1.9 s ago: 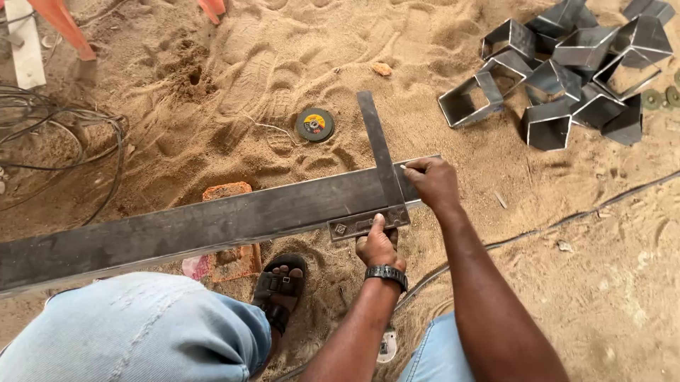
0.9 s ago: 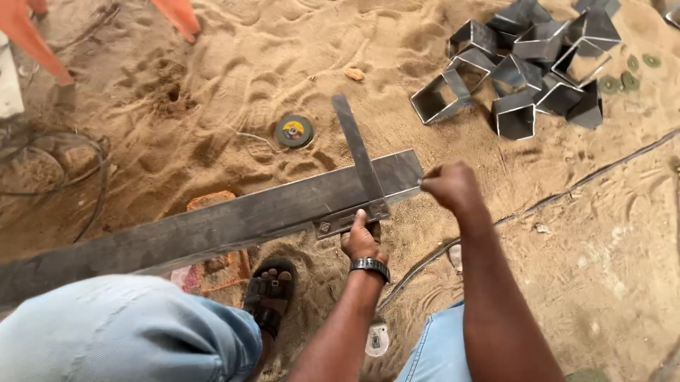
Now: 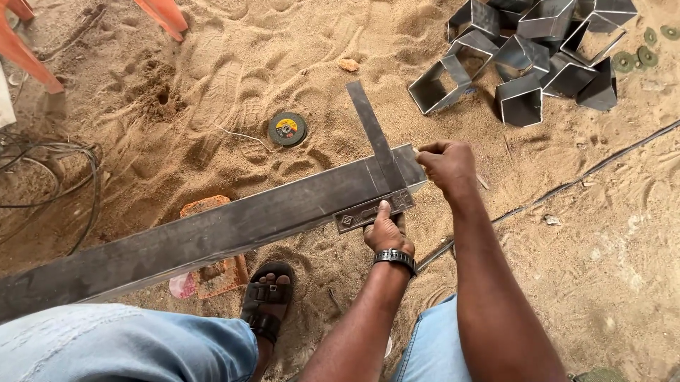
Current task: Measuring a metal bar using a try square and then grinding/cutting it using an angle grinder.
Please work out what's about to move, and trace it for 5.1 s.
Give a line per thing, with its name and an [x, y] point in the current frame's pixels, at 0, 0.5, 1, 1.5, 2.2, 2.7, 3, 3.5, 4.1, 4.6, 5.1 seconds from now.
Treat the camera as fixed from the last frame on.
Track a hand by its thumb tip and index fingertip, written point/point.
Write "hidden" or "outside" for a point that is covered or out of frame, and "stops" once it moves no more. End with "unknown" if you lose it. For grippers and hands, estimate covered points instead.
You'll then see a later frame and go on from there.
steel try square: [386, 164] [387, 162] [381, 163] [381, 165] [383, 163] [386, 178] [283, 231] [205, 244] [194, 233] stops
white marking chalk: [416, 152] [397, 149] [395, 155] [394, 154] [393, 153] hidden hidden hidden hidden hidden hidden
tape measure: [389, 346] [389, 346] [389, 346] [389, 346] [389, 346] [389, 346] [389, 346] [368, 352] [376, 305] [386, 247] [357, 242]
left hand: [383, 203]/[382, 213] [384, 203]/[384, 211] [385, 204]/[384, 210] [385, 205]/[383, 217] [382, 203]/[383, 212] [381, 209]/[387, 217] [298, 243]/[306, 248] [226, 256]/[241, 266] [329, 248]/[332, 257] [400, 292]/[379, 231] [340, 247]/[363, 233]
right hand: [419, 158]/[421, 153] [400, 152]/[403, 149] [397, 156]/[398, 152] [421, 193]/[422, 195] [397, 157]/[396, 153] [433, 215]/[434, 217] [409, 264]/[412, 258] [353, 320]/[392, 326] [382, 313]/[404, 321] [395, 235]/[389, 238] [367, 254]/[363, 238]

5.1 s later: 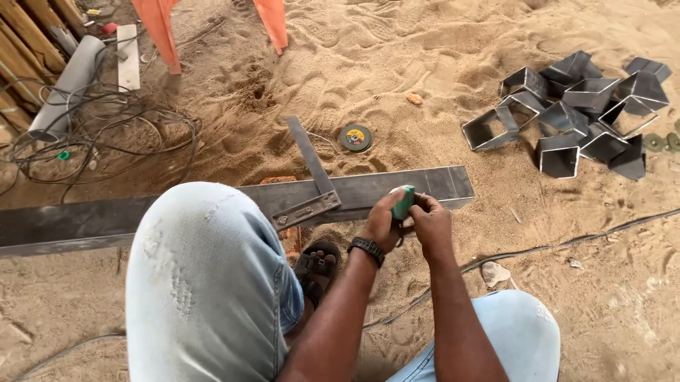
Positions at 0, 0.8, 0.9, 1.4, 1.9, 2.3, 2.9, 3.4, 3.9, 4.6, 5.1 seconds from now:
white marking chalk: hidden [488, 195] [491, 193] [488, 188] [483, 186] [490, 178] [404, 172] [399, 166] [423, 166] [465, 167] [458, 177]
tape measure: [403, 203] [360, 158] [358, 160] [354, 165] [354, 165] [357, 164] [354, 165] [354, 166] [354, 163] [390, 251] [415, 314]
left hand: [398, 190]/[412, 191] [367, 159]/[360, 158] [361, 160]/[354, 158] [349, 163]/[347, 165] [350, 164]/[345, 164] [351, 163]/[347, 163] [343, 157]/[343, 162] [345, 157]/[343, 163] [345, 157]/[345, 162] [427, 242]/[418, 208] [419, 255]/[406, 217]
right hand: [412, 206]/[410, 197] [500, 166]/[497, 177] [502, 169]/[498, 178] [498, 167]/[493, 175] [492, 167]/[486, 175] [486, 181]/[495, 171] [404, 176]/[407, 171] [399, 169]/[402, 164] [407, 175]/[407, 174] [458, 166]/[458, 161] [466, 166]/[460, 159]

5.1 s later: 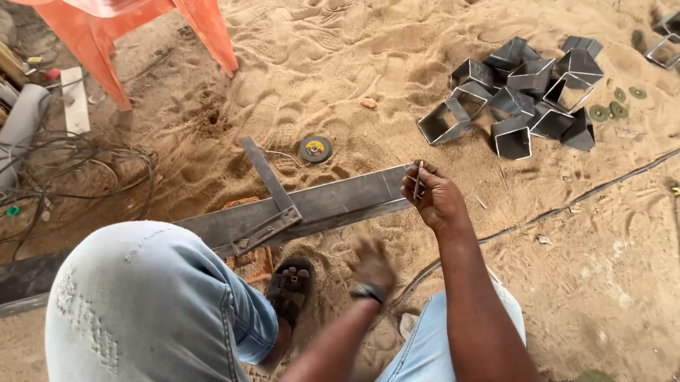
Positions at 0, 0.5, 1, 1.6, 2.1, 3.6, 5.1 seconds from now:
steel try square: [275, 189] [280, 190] [353, 184] [353, 180] [352, 180] [347, 177] [357, 180]
left hand: [395, 262]/[376, 225] [275, 224]/[270, 220] [347, 231]/[343, 209] [346, 230]/[345, 207] [340, 220]/[346, 207] [343, 221]/[342, 215] [345, 223]/[347, 215]
right hand: [423, 169]/[417, 162] [427, 164]/[421, 161] [423, 165]/[418, 161] [418, 164]/[415, 159] [416, 166]/[413, 161] [367, 177]/[368, 186] [396, 230]/[394, 230]

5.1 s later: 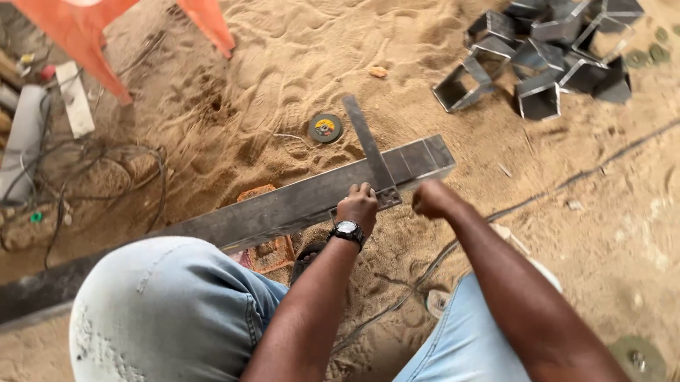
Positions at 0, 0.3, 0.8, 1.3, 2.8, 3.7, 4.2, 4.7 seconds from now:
steel try square: [377, 164] [381, 176] [362, 176] [361, 191] [370, 196] stops
left hand: [366, 207]/[368, 198] [369, 221]/[370, 209] [370, 228]/[367, 222] [344, 233]/[353, 234] [340, 224]/[335, 222] stops
right hand: [421, 211]/[418, 211] [424, 225]/[414, 212] [380, 220]/[379, 221] [380, 214]/[380, 204] [386, 209]/[386, 204] [388, 213]/[387, 207] [389, 209]/[393, 208] [389, 208]/[393, 207]

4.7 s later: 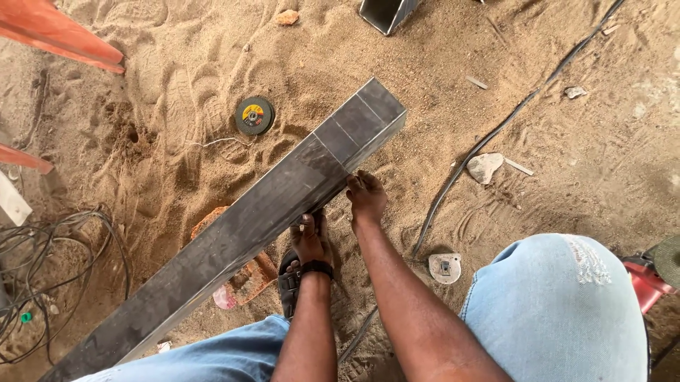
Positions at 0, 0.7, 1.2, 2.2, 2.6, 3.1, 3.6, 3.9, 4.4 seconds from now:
right hand: [349, 179]/[356, 173] [350, 179]/[357, 173] [357, 180]/[357, 178] [354, 179]/[355, 178] [352, 172]/[353, 175] [363, 178]/[363, 180] [355, 181]/[355, 180] [354, 179]/[353, 176] [376, 163]/[377, 165]

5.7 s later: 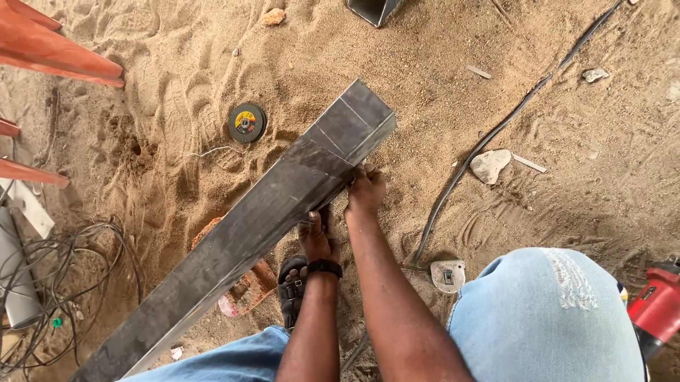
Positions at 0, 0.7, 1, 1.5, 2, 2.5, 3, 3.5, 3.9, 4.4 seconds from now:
steel try square: [329, 166] [331, 165] [330, 162] [330, 161] [329, 159] [328, 153] [330, 151] [331, 155] [331, 155] [337, 149]
white marking chalk: hidden hidden hidden hidden hidden hidden [344, 146] [360, 164] [380, 151] [408, 132]
right hand: [358, 167]/[357, 168] [360, 166]/[360, 166] [358, 165]/[356, 164] [361, 171]/[361, 167] [358, 170]/[359, 163] [355, 159]/[356, 164] [350, 150]/[352, 151] [364, 167]/[366, 167] [359, 166]/[362, 166] [408, 135]/[409, 137]

